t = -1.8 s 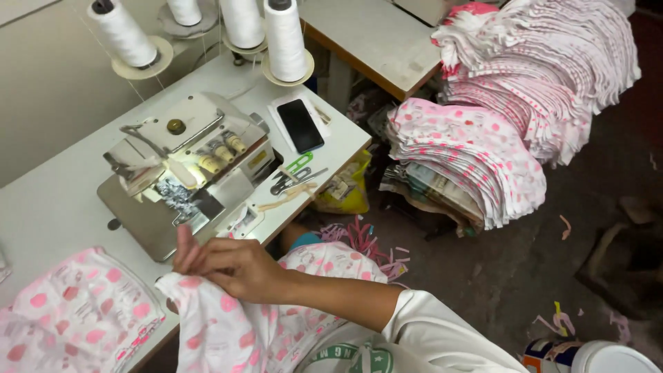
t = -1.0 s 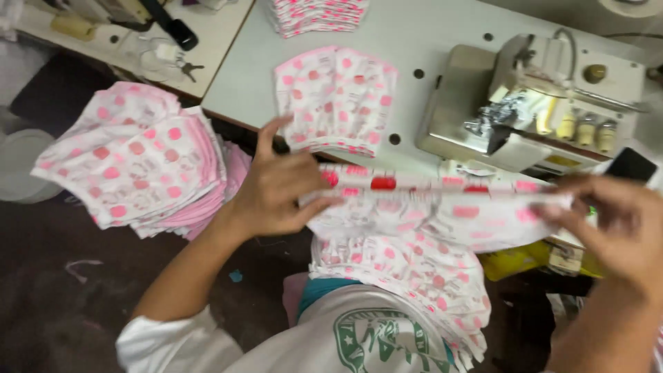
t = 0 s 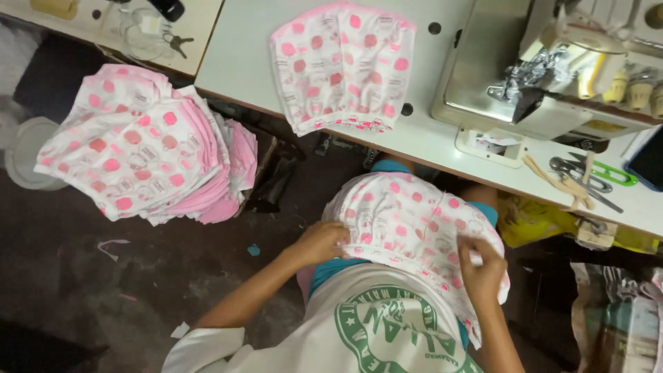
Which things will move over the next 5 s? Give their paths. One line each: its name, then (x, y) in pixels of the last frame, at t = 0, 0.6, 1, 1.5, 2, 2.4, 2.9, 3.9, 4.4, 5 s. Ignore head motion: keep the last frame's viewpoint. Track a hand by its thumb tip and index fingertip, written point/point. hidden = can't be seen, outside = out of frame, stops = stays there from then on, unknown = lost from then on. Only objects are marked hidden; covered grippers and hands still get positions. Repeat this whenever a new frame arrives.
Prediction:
pink-patterned white shorts: (409, 228) (432, 238) (405, 234) (431, 199) (441, 197) (422, 125) (406, 108) (430, 109) (443, 116) (433, 98)
left hand: (344, 248)/(345, 238) (360, 203)/(369, 200) (322, 179)/(318, 187) (464, 173)/(463, 162) (478, 183)/(468, 169) (449, 41)/(451, 36) (503, 94)/(497, 91) (488, 74)/(495, 70) (499, 37)/(507, 34) (518, 114)/(519, 110)
right hand: (460, 246)/(461, 244) (513, 306)/(507, 295) (554, 205)/(567, 197) (475, 172)/(475, 159) (492, 180)/(493, 175) (519, 124)/(520, 123) (515, 110)/(511, 115) (480, 151)/(474, 154) (483, 151)/(476, 156) (466, 161)/(463, 167)

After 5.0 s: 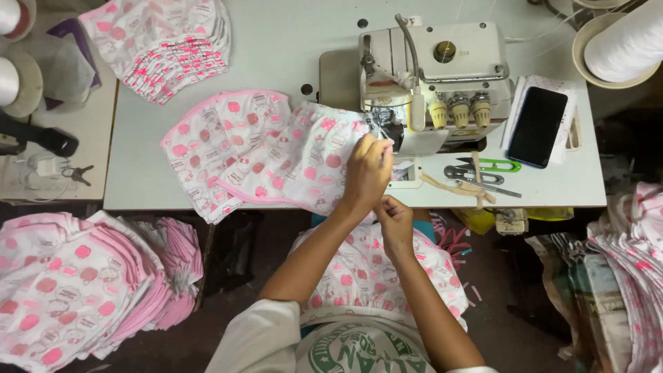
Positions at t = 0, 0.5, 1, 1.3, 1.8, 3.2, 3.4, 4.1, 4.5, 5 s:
pink-patterned white shorts: (316, 157) (314, 146) (326, 151) (322, 136) (311, 113) (288, 289) (314, 274) (309, 293) (237, 291) (179, 187)
left hand: (388, 151)/(389, 148) (362, 138)/(357, 111) (353, 197)/(372, 184) (344, 180)/(368, 167) (342, 128)/(356, 110) (317, 206)/(311, 195) (347, 208)/(354, 193) (269, 271)/(241, 275) (180, 225)/(183, 217) (182, 226)/(178, 224)
right hand: (371, 199)/(369, 206) (371, 170)/(369, 177) (380, 194)/(375, 203) (378, 173)/(375, 182) (375, 156)/(375, 178) (350, 231)/(347, 221) (340, 216)/(345, 206) (405, 260)/(418, 229) (312, 167)/(306, 172) (271, 195)/(258, 190)

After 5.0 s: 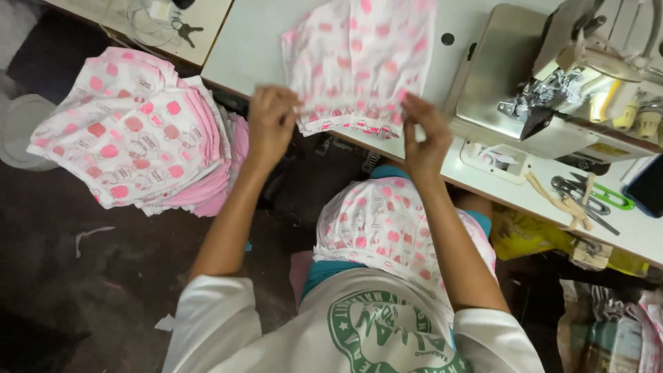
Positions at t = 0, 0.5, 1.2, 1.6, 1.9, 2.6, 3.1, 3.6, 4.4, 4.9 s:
pink-patterned white shorts: (388, 228) (416, 236) (462, 256) (434, 231) (451, 224) (468, 207) (437, 136) (429, 114) (441, 114) (457, 127)
left hand: (300, 114)/(300, 109) (345, 254)/(338, 250) (379, 214)/(379, 216) (343, 151)/(360, 163) (479, 185)/(484, 170) (501, 207)/(499, 181) (503, 80)/(498, 74) (506, 103)/(508, 86) (497, 125)/(516, 126) (507, 83)/(533, 35)
right hand: (405, 119)/(401, 107) (457, 300)/(454, 291) (523, 318)/(519, 312) (533, 206)/(541, 204) (485, 172)/(491, 165) (523, 194)/(523, 191) (519, 122)/(516, 126) (525, 118)/(520, 126) (486, 161)/(478, 166) (481, 164)/(480, 174)

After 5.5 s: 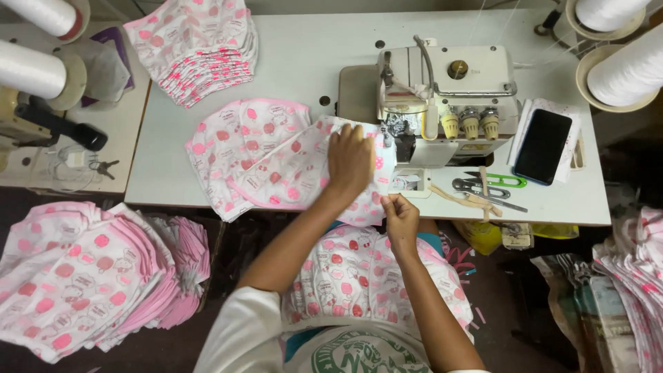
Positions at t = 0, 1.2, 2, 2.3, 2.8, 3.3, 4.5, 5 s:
pink-patterned white shorts: (316, 171) (340, 160) (342, 162) (346, 156) (331, 126) (327, 118) (362, 198) (335, 245)
left hand: (374, 150)/(368, 152) (366, 227)/(372, 223) (375, 227)/(380, 222) (365, 214)/(380, 206) (357, 147)/(378, 143) (356, 133)/(376, 120) (313, 191)/(317, 179) (374, 199)/(369, 185)
right hand: (383, 198)/(380, 204) (379, 224)/(379, 215) (387, 215)/(388, 215) (388, 212)/(389, 213) (388, 153)/(392, 173) (391, 157)/(396, 182) (401, 211)/(404, 226) (373, 199)/(373, 197)

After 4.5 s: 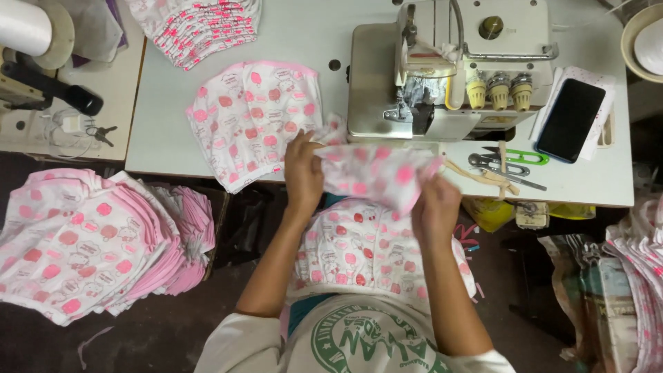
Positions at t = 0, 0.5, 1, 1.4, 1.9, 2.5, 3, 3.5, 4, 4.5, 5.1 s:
pink-patterned white shorts: (373, 171) (342, 222) (352, 211) (264, 208) (228, 134) (241, 117) stops
pink-patterned white shorts: (368, 254) (368, 254) (368, 254) (368, 254) (368, 254) (372, 252) (386, 251) (346, 245) (352, 206) (404, 203) (322, 149)
left hand: (321, 162)/(325, 149) (389, 172)/(384, 156) (296, 220)/(278, 208) (183, 157)/(184, 157) (220, 192)/(213, 180) (295, 279)/(307, 276) (269, 273)/(278, 275) (321, 224)/(347, 208) (373, 188)/(364, 181) (341, 196)/(332, 180) (401, 118)/(392, 124)
right hand: (414, 185)/(416, 201) (387, 172)/(387, 169) (434, 209)/(452, 193) (321, 116)/(327, 109) (307, 169)/(299, 161) (410, 310)/(417, 299) (518, 286)/(523, 278) (394, 169)/(398, 164) (387, 181)/(383, 173) (495, 186)/(495, 187) (407, 124)/(407, 128)

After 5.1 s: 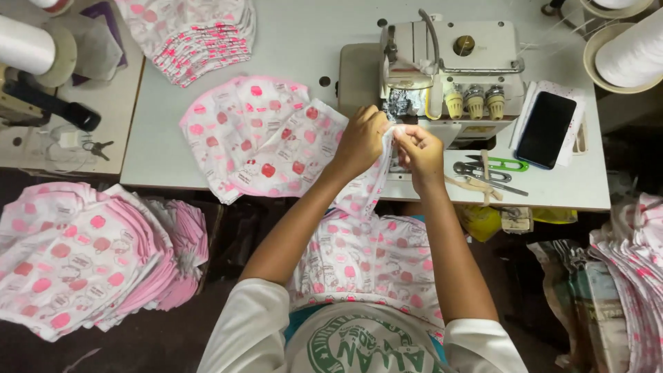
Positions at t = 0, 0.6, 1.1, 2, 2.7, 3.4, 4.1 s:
pink-patterned white shorts: (316, 155) (314, 135) (310, 138) (345, 152) (338, 134) (339, 109) (340, 102)
left hand: (390, 124)/(382, 130) (378, 107)/(376, 96) (375, 139)/(379, 138) (378, 97)/(374, 94) (399, 144)/(401, 140) (376, 109)/(373, 83) (358, 155)/(382, 142)
right hand: (396, 130)/(396, 134) (401, 115)/(400, 120) (382, 175)/(378, 183) (384, 171)/(383, 178) (383, 185)/(379, 197) (390, 166)/(392, 182) (393, 154)/(391, 160)

